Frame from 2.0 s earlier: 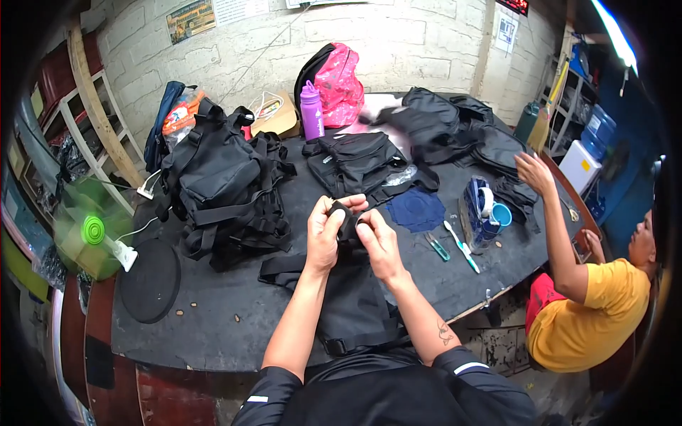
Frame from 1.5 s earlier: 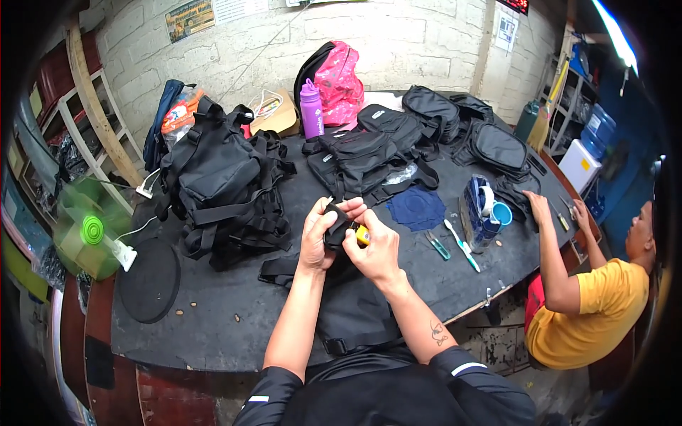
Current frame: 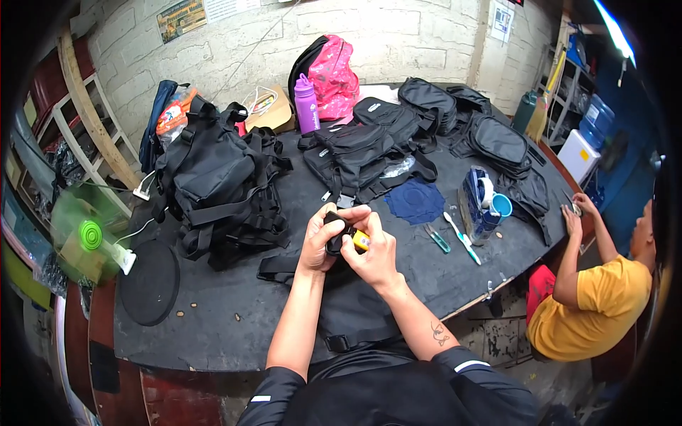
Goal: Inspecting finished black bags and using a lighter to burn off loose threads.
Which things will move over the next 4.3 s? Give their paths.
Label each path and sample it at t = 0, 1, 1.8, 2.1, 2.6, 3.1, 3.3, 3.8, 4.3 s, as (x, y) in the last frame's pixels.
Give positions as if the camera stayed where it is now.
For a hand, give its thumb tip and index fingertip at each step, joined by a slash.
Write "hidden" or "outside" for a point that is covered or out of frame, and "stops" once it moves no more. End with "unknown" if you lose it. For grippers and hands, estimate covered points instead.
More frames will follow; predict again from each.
black leg bag with straps: (346, 300) (356, 299) (355, 301) (356, 299) stops
yellow lighter: (361, 241) (372, 236) (370, 239) (373, 237) (397, 222) (383, 228) (378, 231) (372, 234) (369, 233)
left hand: (341, 221)/(333, 222) (346, 203)/(357, 208) (345, 205)/(353, 209) (349, 204)/(357, 207) (377, 214)/(358, 205) (354, 197)/(359, 207) (352, 195)/(357, 204) (349, 199)/(349, 209) (348, 199)/(346, 211)
right hand: (346, 236)/(358, 226) (359, 229)/(366, 224) (357, 234)/(367, 223) (357, 231)/(368, 223) (384, 209)/(384, 213) (377, 214)/(374, 213) (360, 226)/(373, 219) (356, 230)/(370, 221) (356, 230)/(369, 220)

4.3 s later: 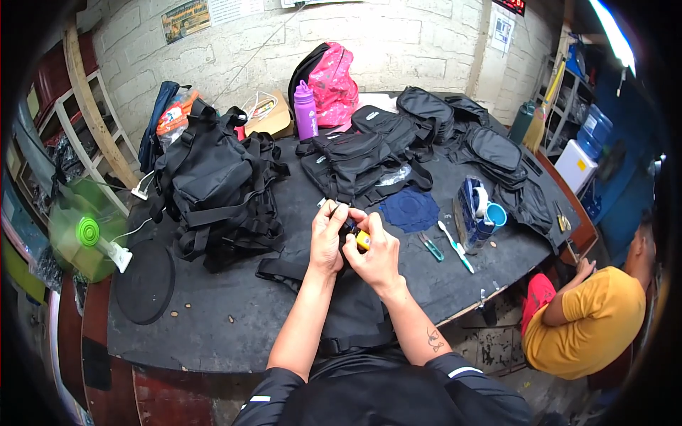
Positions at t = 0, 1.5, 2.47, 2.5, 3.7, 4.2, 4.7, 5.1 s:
black leg bag with straps: (352, 301) (326, 242) (316, 247) (316, 246) (320, 247) (320, 246) (322, 243) (319, 241)
yellow lighter: (363, 240) (412, 242) (399, 263) (400, 265) (410, 246) (397, 260) (396, 266) (395, 271)
left hand: (343, 206)/(341, 218) (329, 304)/(336, 298) (351, 293)/(346, 271) (353, 292)/(347, 269) (333, 288)/(335, 289) (340, 280)/(339, 286) (335, 256)/(333, 253) (381, 256)/(381, 254)
right hand: (350, 237)/(363, 228) (401, 238)/(411, 227) (390, 268)/(394, 259) (389, 270)/(394, 260) (396, 243)/(408, 232) (381, 253)/(384, 252) (407, 254)/(413, 258) (409, 249)/(392, 256)

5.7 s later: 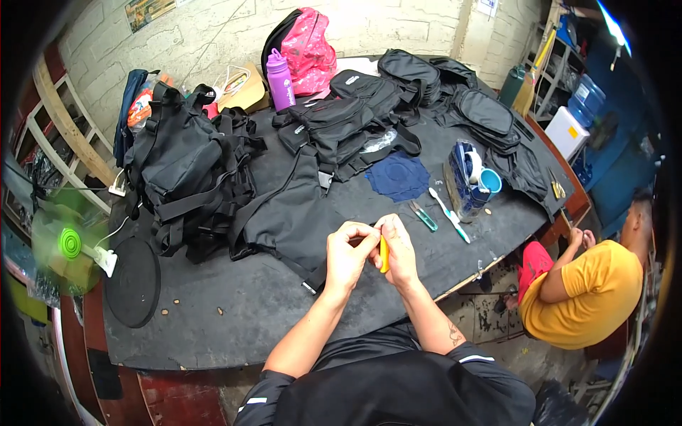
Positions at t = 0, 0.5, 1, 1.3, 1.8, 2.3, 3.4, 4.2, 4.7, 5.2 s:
yellow lighter: (384, 252) (382, 258) (385, 257) (387, 253) (387, 243) (387, 235) (345, 287) (343, 286) (350, 279) (351, 281)
left hand: (378, 232)/(377, 236) (376, 233)/(374, 239) (379, 236)/(377, 238) (345, 222)/(351, 219) (350, 226)/(354, 222) (350, 230)/(355, 225) (301, 215)/(316, 215) (302, 234)/(321, 241) (297, 234)/(318, 241) (294, 233)/(315, 240)
right hand: (391, 219)/(378, 230) (382, 226)/(378, 234) (392, 226)/(381, 236) (382, 228)/(383, 226) (373, 238)/(383, 233) (379, 230)/(391, 226) (337, 288)/(347, 275) (334, 289)/(343, 276) (341, 280)/(351, 269) (339, 284)/(349, 273)

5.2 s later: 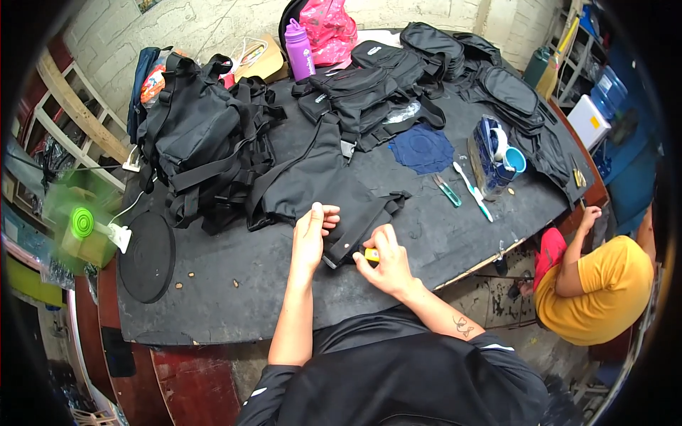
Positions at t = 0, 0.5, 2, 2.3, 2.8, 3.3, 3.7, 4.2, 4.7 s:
black leg bag with straps: (323, 192) (328, 192) (323, 193) (321, 193) (320, 185) (320, 186) (329, 187) (323, 192) (266, 136)
yellow lighter: (372, 255) (407, 203) (431, 218) (388, 230) (372, 252) (393, 222) (399, 213) (405, 203) hidden
left hand: (315, 202)/(336, 210) (319, 205)/(335, 211) (340, 234)/(340, 233) (349, 221)/(347, 223) (352, 187)/(358, 198) (334, 178)/(354, 198) (349, 221)/(351, 221) (300, 218)/(292, 220) (227, 176)/(201, 141)
right hand: (360, 257)/(370, 246) (401, 204)/(411, 201) (416, 207)/(415, 214) (378, 231)/(384, 224) (362, 253)/(373, 238) (381, 220)/(395, 212) (406, 193)/(418, 193) (384, 205)/(395, 194) (411, 228)/(407, 226)

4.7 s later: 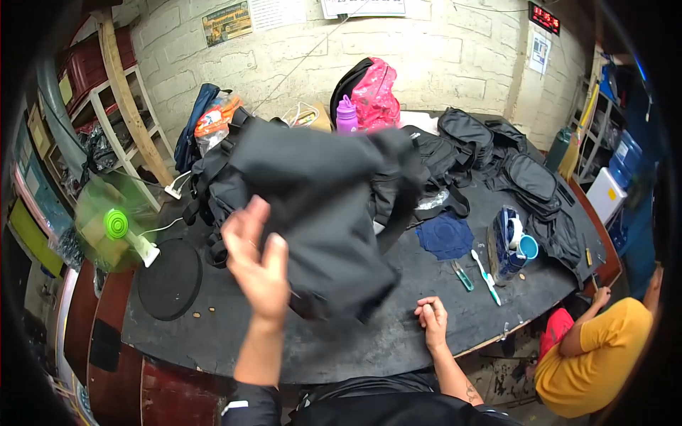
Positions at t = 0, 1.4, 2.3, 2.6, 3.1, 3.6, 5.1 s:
black leg bag with straps: (318, 213) (225, 172) stops
black Yamaha leg bag: (396, 181) (396, 181) (396, 181) (363, 274) (365, 264) (363, 275) (388, 235)
left hand: (278, 238)/(263, 205) (359, 119)/(359, 118) (319, 276)/(301, 271) (343, 265)/(345, 260) (346, 272)/(357, 264) (334, 264)/(334, 252) (341, 267)/(349, 260)
right hand: (424, 305)/(421, 304) (461, 275)/(475, 264) (463, 270)/(466, 267) (373, 295)/(389, 282) (425, 256)/(428, 261) (421, 285)/(431, 272) (444, 257)/(439, 251)

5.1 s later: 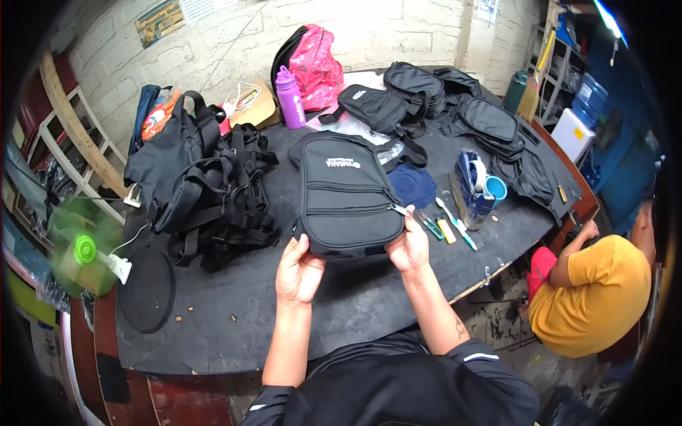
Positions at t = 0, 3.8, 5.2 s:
teal thread snips: (430, 227) (374, 247) (380, 245)
right hand: (409, 210)/(401, 204) (362, 249)/(366, 248) (365, 253)/(375, 248)

